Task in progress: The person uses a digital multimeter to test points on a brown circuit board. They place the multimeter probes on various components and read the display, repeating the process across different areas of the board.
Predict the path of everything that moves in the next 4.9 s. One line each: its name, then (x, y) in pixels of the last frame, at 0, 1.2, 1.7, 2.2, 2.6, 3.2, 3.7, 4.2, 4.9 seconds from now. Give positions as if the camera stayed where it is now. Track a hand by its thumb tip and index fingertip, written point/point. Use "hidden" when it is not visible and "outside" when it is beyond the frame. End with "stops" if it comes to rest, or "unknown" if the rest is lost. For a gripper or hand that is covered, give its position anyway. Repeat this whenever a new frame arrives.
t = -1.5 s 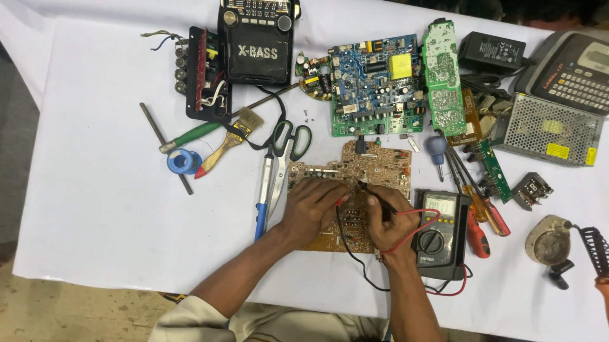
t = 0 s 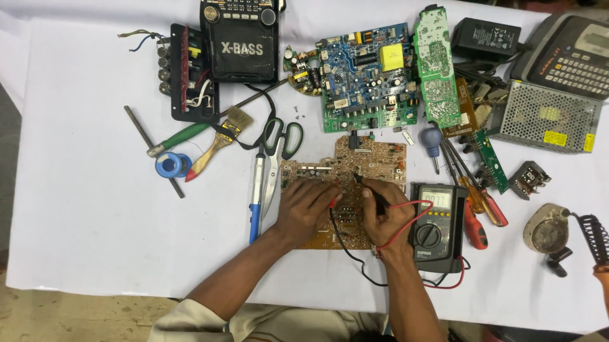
right hand: (366, 188)/(362, 183) (365, 189)/(361, 182) (365, 187)/(360, 180) (366, 184)/(362, 176) (368, 184)/(362, 178) (371, 184)/(366, 177) (374, 183)/(370, 176) stops

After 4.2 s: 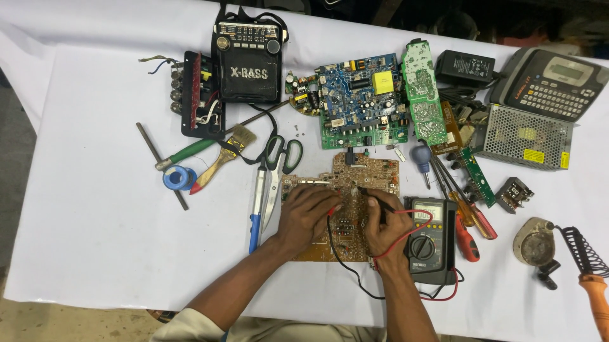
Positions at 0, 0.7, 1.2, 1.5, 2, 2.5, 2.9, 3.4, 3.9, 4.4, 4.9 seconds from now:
black multimeter probe: (378, 200) (379, 201) (379, 202) (379, 202) (375, 208) (375, 208) (373, 210) stops
right hand: (374, 196)/(367, 191) (374, 196)/(369, 192) (374, 197)/(368, 194) (374, 198)/(368, 196) (368, 204)/(364, 205) (367, 204)/(363, 203) (364, 206)/(359, 204) stops

